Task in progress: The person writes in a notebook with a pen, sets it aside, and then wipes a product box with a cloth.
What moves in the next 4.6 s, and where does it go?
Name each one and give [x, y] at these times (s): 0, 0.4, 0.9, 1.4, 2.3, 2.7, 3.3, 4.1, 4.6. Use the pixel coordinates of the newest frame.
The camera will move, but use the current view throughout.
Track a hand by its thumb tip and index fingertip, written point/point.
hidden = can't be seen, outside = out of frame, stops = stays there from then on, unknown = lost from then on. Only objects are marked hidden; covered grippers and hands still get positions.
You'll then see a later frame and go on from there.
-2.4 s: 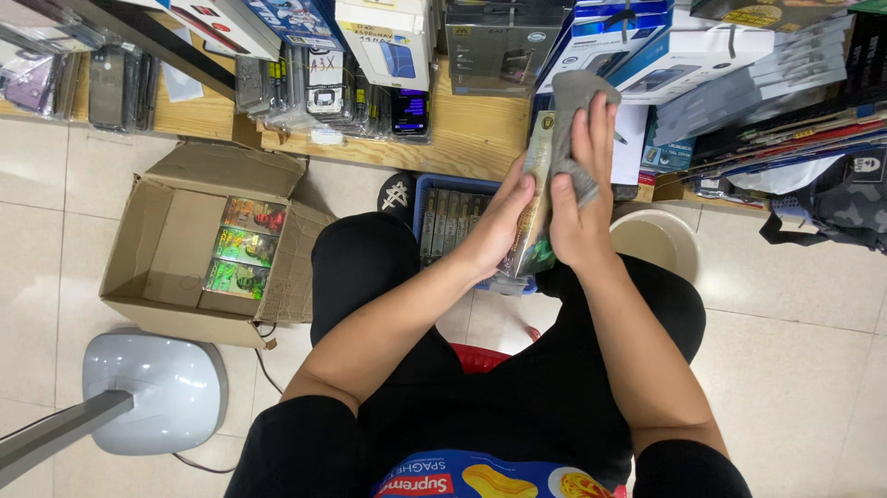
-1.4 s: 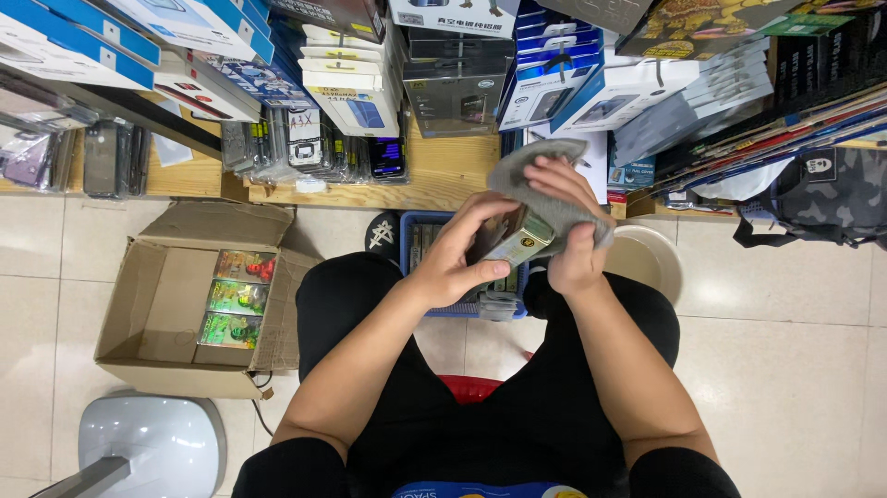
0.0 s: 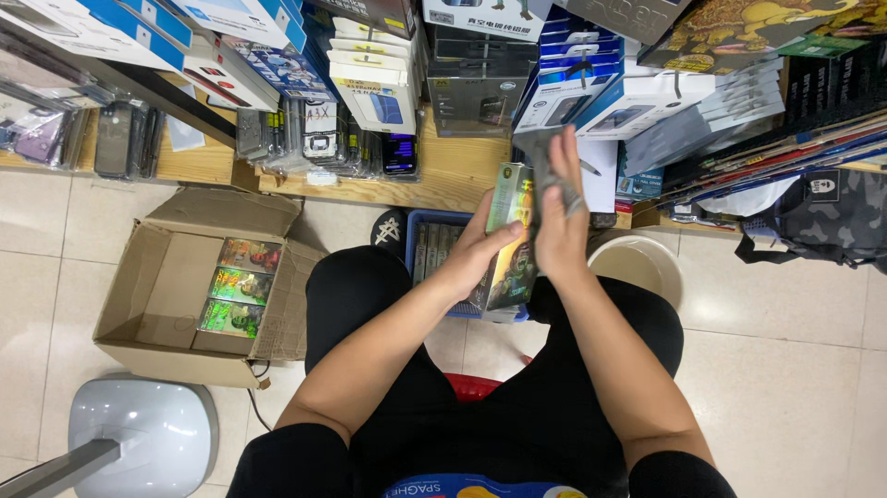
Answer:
green holographic product box: [509, 235] [540, 200] [570, 196] [567, 196] [561, 192] [559, 189] [557, 191] [554, 192] [549, 194]
gray cloth: [552, 173] [586, 183] [616, 180] [615, 180] [607, 177] [610, 176] [609, 176] [607, 180] [602, 177]
left hand: [526, 222]/[513, 184] [499, 176]/[506, 157] [413, 194]/[383, 168] [411, 196]/[380, 166] [419, 198]/[394, 164] [422, 198]/[397, 167] [419, 199]/[399, 166] [418, 181]/[390, 150] [421, 180]/[399, 148]
right hand: [558, 195]/[540, 153] [566, 168]/[564, 180] [607, 163]/[583, 165] [602, 164]/[581, 166] [598, 160]/[575, 167] [597, 167]/[573, 171] [596, 162]/[571, 166] [593, 166]/[572, 170] [588, 162]/[567, 168]

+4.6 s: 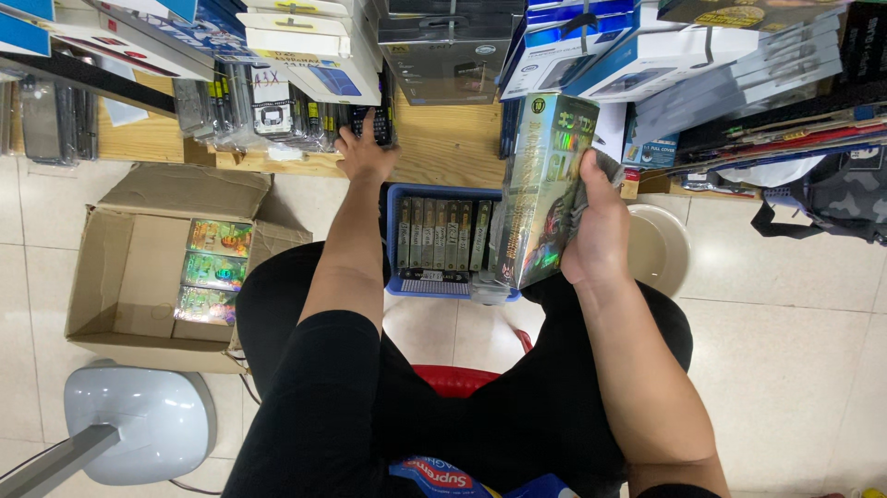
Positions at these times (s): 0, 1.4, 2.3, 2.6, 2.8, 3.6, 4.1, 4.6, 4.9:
green holographic product box: [542, 188] [553, 180] [493, 234] [458, 257] [475, 268] [487, 231] [494, 273] [497, 274] [497, 237]
gray cloth: [607, 169] [620, 170] [483, 305] [481, 198] [534, 194] [530, 178] [553, 260] [548, 234] [557, 229]
left hand: [400, 151]/[372, 113] [444, 141]/[449, 138] [463, 249]/[493, 222] [456, 258]/[466, 202] [464, 276]/[475, 206] [479, 233]/[493, 171] [504, 305]/[516, 223] [492, 315]/[504, 232] [462, 278]/[499, 193]
right hand: [591, 152]/[566, 154] [592, 148]/[590, 161] [445, 366]/[450, 307] [466, 253]/[465, 184] [557, 181]/[530, 127] [524, 232]/[535, 148] [618, 341]/[526, 242] [614, 323]/[529, 236] [611, 187]/[572, 148]

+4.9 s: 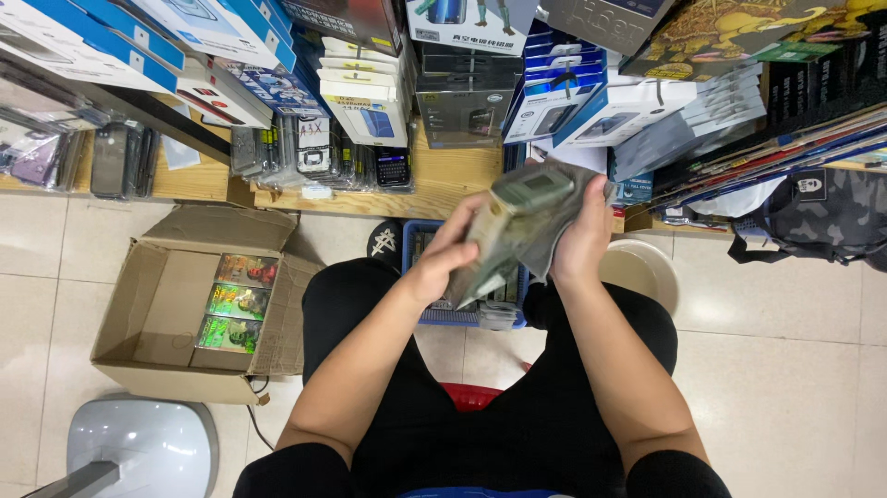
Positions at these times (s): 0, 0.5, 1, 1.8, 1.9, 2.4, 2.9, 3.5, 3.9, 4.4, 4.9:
green holographic product box: [510, 228] [488, 215] [443, 180] [484, 218] [455, 178] [484, 250] [507, 254] [516, 260] [451, 194] [473, 208] [495, 220]
gray cloth: [557, 221] [551, 189] [486, 258] [535, 216] [480, 227] [517, 199] [546, 246] [562, 223] [544, 213] [477, 224] [560, 177]
left hand: [484, 257]/[510, 198] [463, 202]/[459, 164] [420, 168]/[408, 138] [463, 190]/[491, 202] [436, 160]/[472, 173] [488, 214]/[516, 202] [513, 272]/[526, 209] [514, 290]/[530, 227] [416, 172]/[462, 166] [458, 189]/[489, 184] [472, 197]/[489, 181]
right hand: [595, 180]/[565, 163] [580, 204]/[547, 147] [502, 305]/[474, 233] [552, 251]/[552, 200] [493, 302]/[470, 230] [500, 250]/[504, 188] [597, 309]/[529, 235] [590, 273]/[533, 218] [563, 236]/[557, 216] [468, 267]/[466, 210] [596, 170]/[592, 185]

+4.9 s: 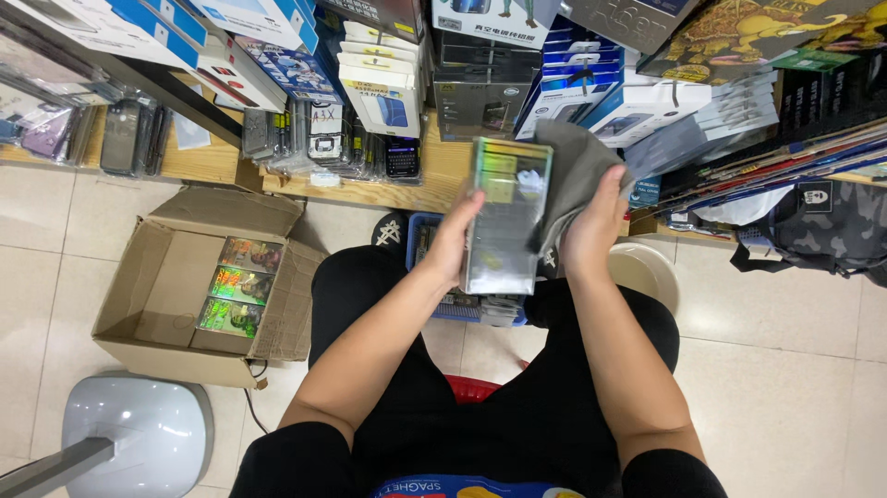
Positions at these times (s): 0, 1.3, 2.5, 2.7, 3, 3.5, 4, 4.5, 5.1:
green holographic product box: [506, 216] [468, 182] [434, 163] [538, 225] [522, 204] [539, 198] [606, 243] [626, 304] [629, 295]
gray cloth: [571, 177] [558, 209] [516, 213] [531, 173] [508, 237] [536, 220] [609, 199] [616, 260] [620, 251]
left hand: [485, 191]/[501, 179] [468, 193]/[467, 167] [476, 202]/[447, 172] [535, 230]/[522, 195] [522, 211]/[515, 181] [541, 242]/[527, 203] [501, 203]/[500, 191] [433, 186]/[408, 158] [434, 188]/[406, 159]
right hand: [608, 171]/[601, 187] [587, 218]/[561, 154] [556, 180]/[530, 186] [573, 194]/[542, 189] [535, 209]/[517, 211] [566, 166]/[553, 179] [688, 176]/[628, 165] [689, 216]/[635, 218] [683, 215]/[630, 215]

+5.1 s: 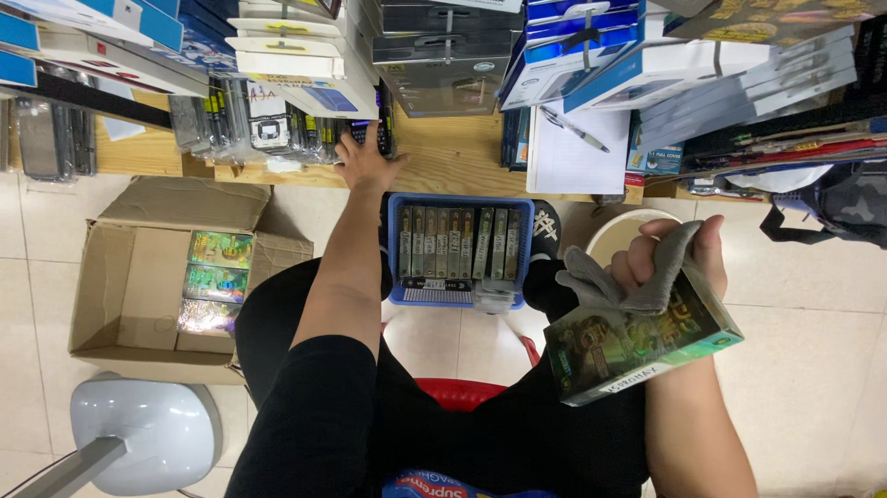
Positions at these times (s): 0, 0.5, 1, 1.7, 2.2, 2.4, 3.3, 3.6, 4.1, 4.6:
green holographic product box: [640, 336] [601, 278] [505, 289] [471, 302] [496, 325] [492, 369] [504, 325] [439, 243] [459, 297] [497, 311]
gray cloth: [631, 277] [596, 233] [574, 253] [509, 295] [585, 288] [547, 334] [562, 295] [505, 377] [481, 340] [569, 295]
left hand: [412, 162]/[376, 128] [488, 154]/[489, 153] [506, 316]/[495, 258] [461, 291]/[493, 262] [506, 363]/[501, 273] [501, 403]/[510, 309] [512, 376]/[489, 256] [424, 237]/[429, 222] [437, 285]/[436, 239] [501, 313]/[486, 261]
right hand: [717, 229]/[646, 234] [697, 200]/[623, 190] [637, 252]/[607, 240] [479, 348]/[481, 289] [637, 321]/[598, 278] [625, 401]/[520, 319] [614, 298]/[591, 264] [540, 431]/[484, 338] [485, 381]/[464, 319] [606, 304]/[577, 239]

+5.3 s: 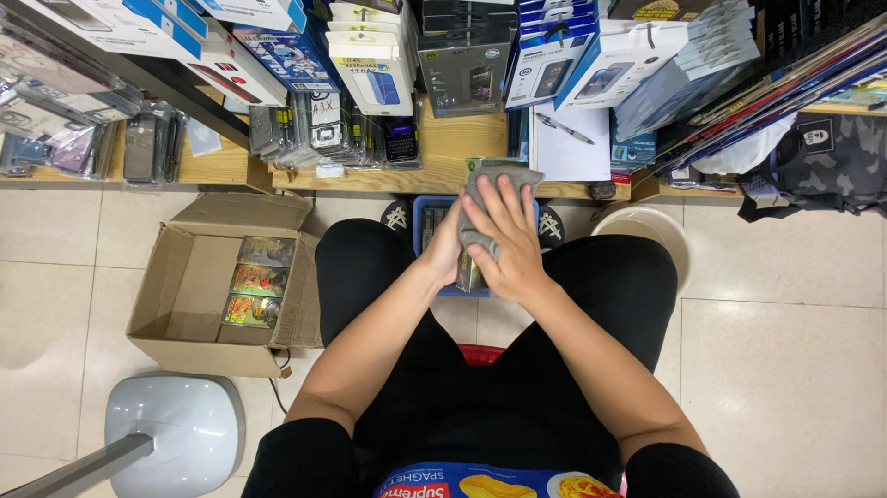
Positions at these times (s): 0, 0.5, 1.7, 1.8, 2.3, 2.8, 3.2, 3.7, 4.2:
green holographic product box: [478, 228] [473, 208] [422, 177] [426, 180] [453, 193] [439, 185] [473, 207] [483, 209] [486, 257]
gray cloth: [496, 205] [540, 187] [491, 232] [497, 232] [506, 227] [500, 235] [528, 209] [533, 200] [510, 190]
left hand: [469, 186]/[500, 188] [454, 173]/[469, 173] [417, 179]/[408, 161] [425, 183]/[402, 168] [486, 215]/[446, 171] [470, 204]/[423, 162] [495, 225]/[473, 172] [478, 169]/[486, 177] [497, 202]/[519, 197]
right hand: [471, 256]/[465, 204] [576, 173]/[577, 189] [516, 254]/[502, 233] [519, 241]/[503, 222] [541, 203]/[507, 192] [538, 210]/[506, 200] [539, 197]/[511, 196] [538, 245]/[518, 200] [510, 235]/[509, 182]

